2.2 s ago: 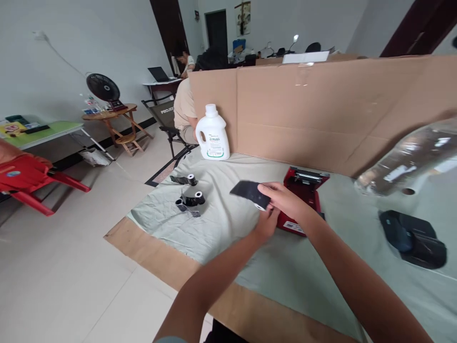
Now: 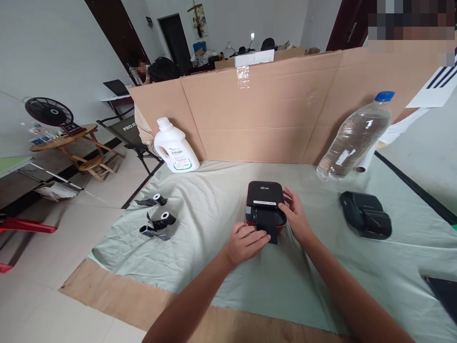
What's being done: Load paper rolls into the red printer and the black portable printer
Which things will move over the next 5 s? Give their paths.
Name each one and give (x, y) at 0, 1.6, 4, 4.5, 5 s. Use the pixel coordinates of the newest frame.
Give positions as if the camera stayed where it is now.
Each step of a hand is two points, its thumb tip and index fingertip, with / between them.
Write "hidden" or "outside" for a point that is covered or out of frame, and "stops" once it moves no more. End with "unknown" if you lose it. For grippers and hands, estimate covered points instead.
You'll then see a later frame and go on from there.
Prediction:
red printer with black lid: (265, 207) (265, 207) (169, 180) stops
black portable printer: (366, 214) (366, 214) (366, 214) (366, 214) (357, 208)
black paper roll with long glossy tail: (154, 200) (154, 200) (147, 244) (152, 244) (152, 244)
left hand: (262, 240)/(270, 240) (251, 205)/(250, 194) (142, 252)/(148, 237) (157, 245)/(148, 226) (251, 236)/(260, 230)

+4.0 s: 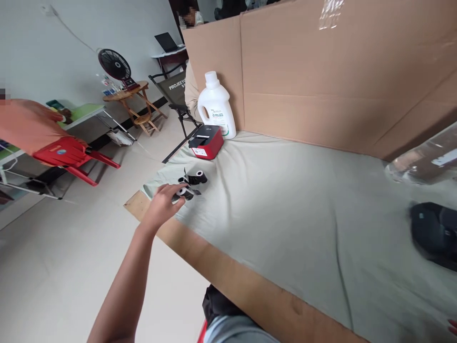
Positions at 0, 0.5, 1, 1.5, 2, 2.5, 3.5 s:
black portable printer: (436, 233) (436, 233) (439, 227) (318, 217) (317, 222) stops
left hand: (180, 197)/(185, 187) (192, 196)/(187, 178) (283, 215)/(295, 212) (290, 218)/(307, 202) (293, 217)/(303, 212) (292, 218)/(301, 212) (301, 219)/(304, 211)

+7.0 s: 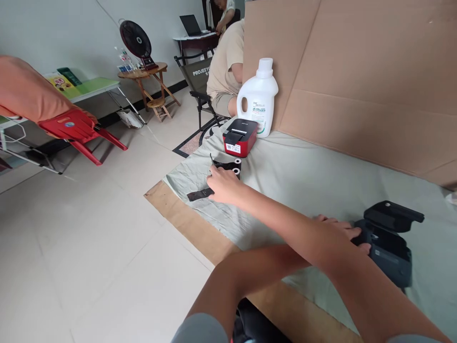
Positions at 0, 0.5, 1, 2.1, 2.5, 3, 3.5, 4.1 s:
black portable printer: (386, 246) (387, 248) (434, 241) (408, 246) (404, 244) (402, 245) (404, 261) (399, 249)
black paper roll with long glossy tail: (211, 191) (245, 190) (392, 259) (393, 247) (386, 247) (387, 252) hidden hidden
left hand: (372, 250)/(368, 240) (367, 249)/(360, 235) (376, 249)/(373, 233) (366, 272)/(395, 271) (369, 273)/(397, 266) (377, 272)/(393, 273) (378, 284)/(391, 285) (381, 294)/(401, 306)
right hand: (211, 194)/(213, 187) (252, 193)/(251, 193) (442, 252)/(402, 242) (404, 243)/(377, 225) (393, 243)/(378, 231) (427, 222)/(416, 209) (408, 250)/(404, 248) (359, 246)/(385, 227)

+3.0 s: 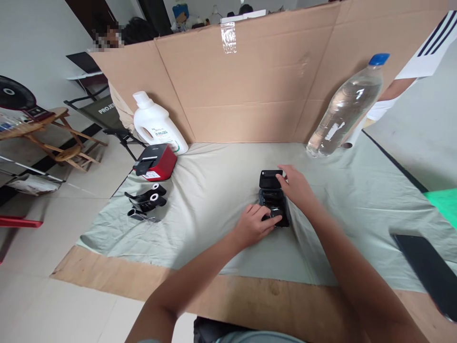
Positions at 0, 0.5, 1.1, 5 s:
red printer with black lid: (156, 162) (156, 162) (156, 162) (259, 195)
black portable printer: (272, 197) (273, 208) (268, 201) (357, 184)
left hand: (272, 223)/(280, 218) (274, 231)/(281, 227) (275, 239)/(286, 239) (259, 185)/(261, 177)
right hand: (280, 175)/(276, 168) (278, 198)/(278, 198) (259, 211)/(271, 187) (257, 217)/(271, 185)

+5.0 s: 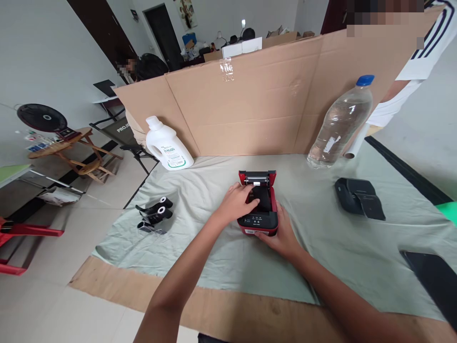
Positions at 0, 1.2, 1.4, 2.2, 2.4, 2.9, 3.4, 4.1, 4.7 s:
black paper roll with matte tail: (261, 197) (260, 196) (259, 197) (262, 197) (262, 196) (257, 193) (211, 202) (181, 199) (176, 184)
left hand: (257, 198)/(259, 191) (249, 201)/(248, 195) (250, 201)/(250, 197) (255, 204)/(256, 197) (253, 203)/(253, 197) (251, 200)/(253, 198) (200, 198)/(203, 196) (182, 188)/(173, 198) (182, 179)/(175, 180)

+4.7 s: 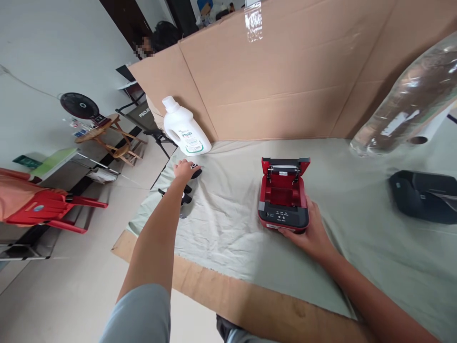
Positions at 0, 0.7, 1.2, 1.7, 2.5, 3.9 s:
glossy black paper roll: hidden (180, 186) (267, 214) (284, 201) (279, 197) hidden
left hand: (200, 166)/(194, 167) (185, 183)/(183, 180) (263, 200)/(263, 192) (284, 232)/(268, 199) (272, 228)/(276, 212) (265, 195)/(263, 183)
right hand: (280, 225)/(296, 193) (279, 226)/(298, 192) (289, 208)/(281, 198) (293, 191)/(283, 188) (287, 187)/(282, 190) (299, 199)/(301, 179)

